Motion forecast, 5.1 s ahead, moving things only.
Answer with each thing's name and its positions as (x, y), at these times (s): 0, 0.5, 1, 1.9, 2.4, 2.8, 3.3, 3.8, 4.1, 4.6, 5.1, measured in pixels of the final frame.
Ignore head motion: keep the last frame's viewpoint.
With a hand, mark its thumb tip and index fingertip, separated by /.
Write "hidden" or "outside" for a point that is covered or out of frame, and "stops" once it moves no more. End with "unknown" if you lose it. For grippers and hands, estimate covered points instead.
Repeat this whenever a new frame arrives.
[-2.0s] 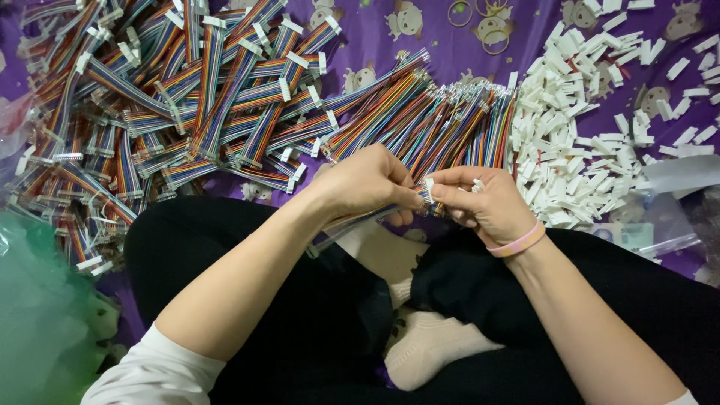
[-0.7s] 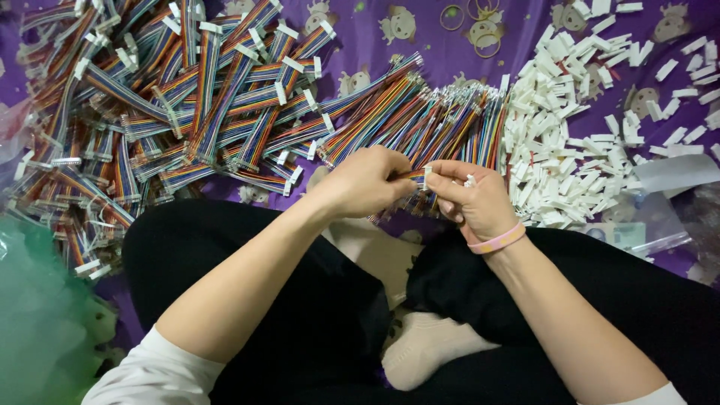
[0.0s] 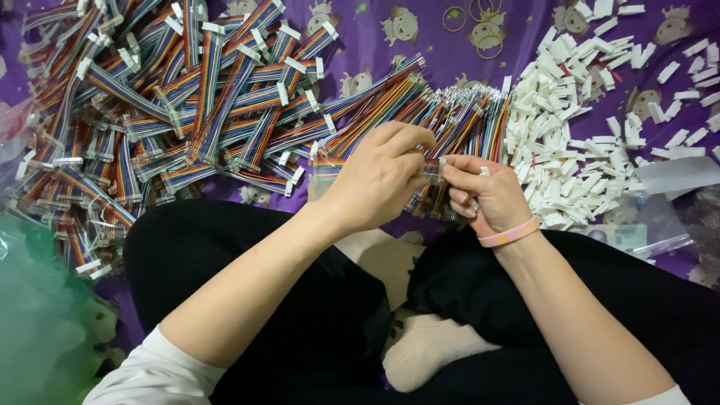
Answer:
rainbow ribbon cable: (377, 172) (248, 101) stops
rainbow ribbon cable: hidden hidden (422, 156) (428, 118) (398, 133) (392, 144) (412, 140) (392, 158) (394, 190) (404, 207) (401, 208)
handful of white plastic connectors: (477, 194) (488, 175) (448, 222) (469, 190) (466, 191) (458, 199) (459, 202) (447, 210) (490, 161) (484, 166) (486, 170)
left hand: (425, 176)/(413, 176) (362, 143)/(359, 143) (413, 172)/(400, 192) (440, 172)/(445, 173) (425, 136)/(429, 140) (376, 85)/(391, 90) (427, 139)/(433, 143) (380, 90)/(394, 94) (439, 157)/(433, 169) (444, 179)/(444, 180) (435, 181)/(434, 180)
right hand: (443, 169)/(438, 165) (485, 123)/(464, 138) (418, 194)/(411, 219) (431, 192)/(432, 192) (421, 195)/(423, 199) (412, 206)/(416, 215) (418, 211)/(436, 230) (406, 221)/(424, 237) (450, 142)/(434, 156) (445, 151)/(434, 161) (445, 159)/(434, 158)

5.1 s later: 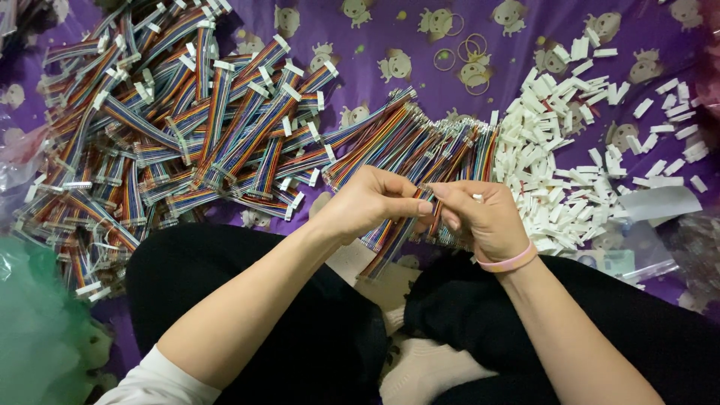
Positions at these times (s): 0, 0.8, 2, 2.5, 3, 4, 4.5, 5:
rainbow ribbon cable: (397, 234) (395, 239) (384, 228) (380, 231) (378, 226) (382, 226) (369, 235) (365, 235)
handful of white plastic connectors: (477, 199) (469, 203) (465, 223) (459, 209) (450, 206) (455, 221) (465, 226) (462, 229)
left hand: (429, 209)/(428, 208) (443, 217)/(433, 223) (427, 198)/(428, 200) (428, 205)/(432, 205) (429, 211)/(432, 208) (429, 213)/(434, 208) (416, 231)/(417, 232) (414, 233)/(412, 234)
right hand: (438, 188)/(428, 186) (421, 186)/(413, 187) (451, 181)/(430, 190) (459, 188)/(437, 167) (441, 201)/(428, 185) (436, 208)/(424, 199) (440, 214)/(425, 204) (437, 220)/(422, 208)

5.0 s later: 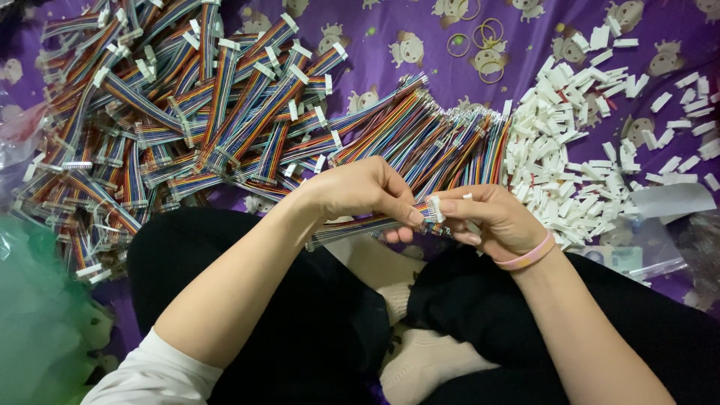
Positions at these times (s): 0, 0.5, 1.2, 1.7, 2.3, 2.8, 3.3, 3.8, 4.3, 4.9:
rainbow ribbon cable: (371, 224) (368, 223) (366, 229) (372, 219) (376, 214) (385, 205) (393, 206) (400, 196) stops
handful of white plastic connectors: (470, 220) (469, 220) (459, 208) (465, 205) (460, 205) (464, 199) (465, 199) (470, 194) (458, 201) (461, 199)
left hand: (421, 222)/(419, 224) (419, 219)/(415, 222) (417, 223)/(412, 228) (417, 211)/(418, 225) (421, 215)/(416, 227) (415, 184)/(413, 195) (420, 182)/(421, 192) (423, 197)/(417, 206) (415, 202)/(411, 216) (411, 194)/(410, 202)
right hand: (445, 211)/(429, 198) (436, 213)/(426, 196) (426, 215)/(424, 203) (428, 207)/(432, 191) (424, 211)/(427, 196) (434, 200)/(433, 194) (436, 203)/(433, 196) (440, 194)/(439, 187) (427, 201)/(428, 193) (432, 199)/(430, 193)

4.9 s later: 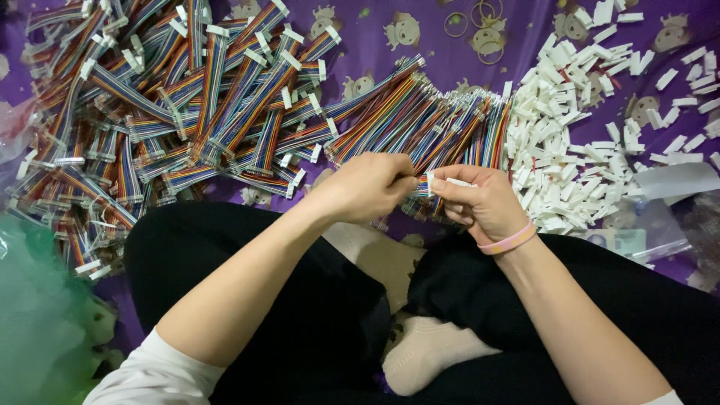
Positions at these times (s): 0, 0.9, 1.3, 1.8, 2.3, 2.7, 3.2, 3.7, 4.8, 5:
rainbow ribbon cable: (399, 188) (216, 82) stops
rainbow ribbon cable: hidden (426, 168) (447, 178) (472, 144) (422, 136) (407, 144) (406, 207) (405, 221) stops
handful of white plastic connectors: (460, 185) hidden hidden hidden (466, 203) (463, 207) (470, 194) (478, 181) (474, 184) (473, 184)
left hand: (409, 181)/(408, 189) (405, 196)/(393, 205) (413, 138)/(404, 177) (442, 182)/(455, 188) (440, 171)/(441, 176) (423, 139)/(430, 151) (440, 178)/(429, 194) (436, 197)/(426, 207) (455, 204)/(440, 214) (450, 206)/(438, 211)
right hand: (431, 185)/(429, 179) (425, 187)/(421, 204) (446, 234)/(434, 246) (434, 196)/(435, 211) (425, 206)/(429, 212) (419, 212)/(422, 220) (452, 162)/(442, 175) (441, 179)/(436, 172) (428, 179)/(425, 172) (429, 175)/(426, 170)

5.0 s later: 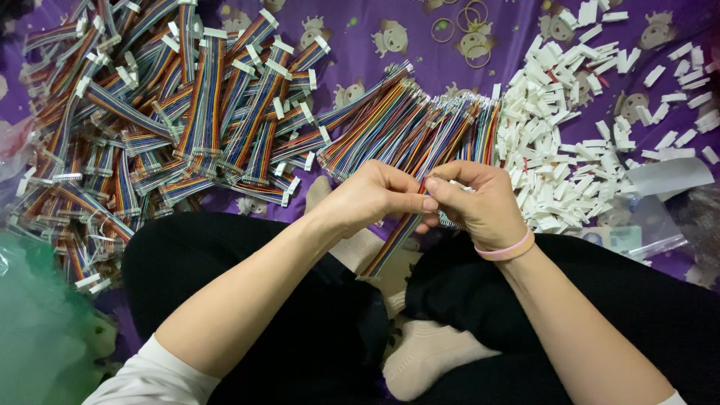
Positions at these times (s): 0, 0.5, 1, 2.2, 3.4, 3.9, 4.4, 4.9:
rainbow ribbon cable: (399, 231) (398, 229) (400, 226) (395, 221) (392, 222) (378, 202) (375, 207) (380, 212)
handful of white plastic connectors: (461, 187) hidden hidden hidden hidden (458, 192) (453, 197) (451, 215)
left hand: (439, 210)/(428, 215) (434, 203)/(428, 210) (433, 201)/(429, 205) (423, 198)/(413, 204) (436, 193)/(435, 198) (417, 177)/(420, 175) (420, 194)/(425, 189) (423, 204)/(431, 198)
right hand: (418, 180)/(415, 175) (436, 170)/(419, 176) (440, 163)/(440, 192) (442, 168)/(450, 192) (439, 160)/(435, 178) (463, 165)/(426, 151) (437, 178)/(428, 168) (431, 191)/(420, 185)

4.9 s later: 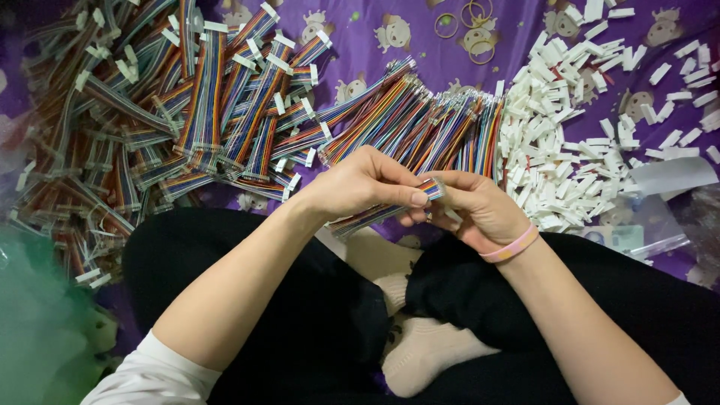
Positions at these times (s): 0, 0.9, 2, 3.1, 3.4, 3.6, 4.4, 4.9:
rainbow ribbon cable: (382, 209) (363, 217) (361, 216) (359, 218) (359, 221) (364, 209) (386, 194) (273, 99)
handful of white plastic connectors: (453, 213) (461, 216) (460, 218) (453, 199) (448, 203) (453, 198) (453, 193) (482, 184)
left hand: (426, 201)/(434, 196) (407, 214)/(409, 214) (405, 217)/(405, 217) (406, 218)/(400, 221) (403, 216)/(398, 221) (408, 210)/(402, 220) (408, 199)/(401, 215) (291, 101)/(311, 83)
right hand: (434, 189)/(423, 183) (432, 207)/(420, 190) (431, 212)/(418, 192) (419, 208)/(418, 194) (410, 209)/(413, 196) (413, 201)/(416, 188) (419, 196)/(422, 185) (467, 138)/(456, 156)

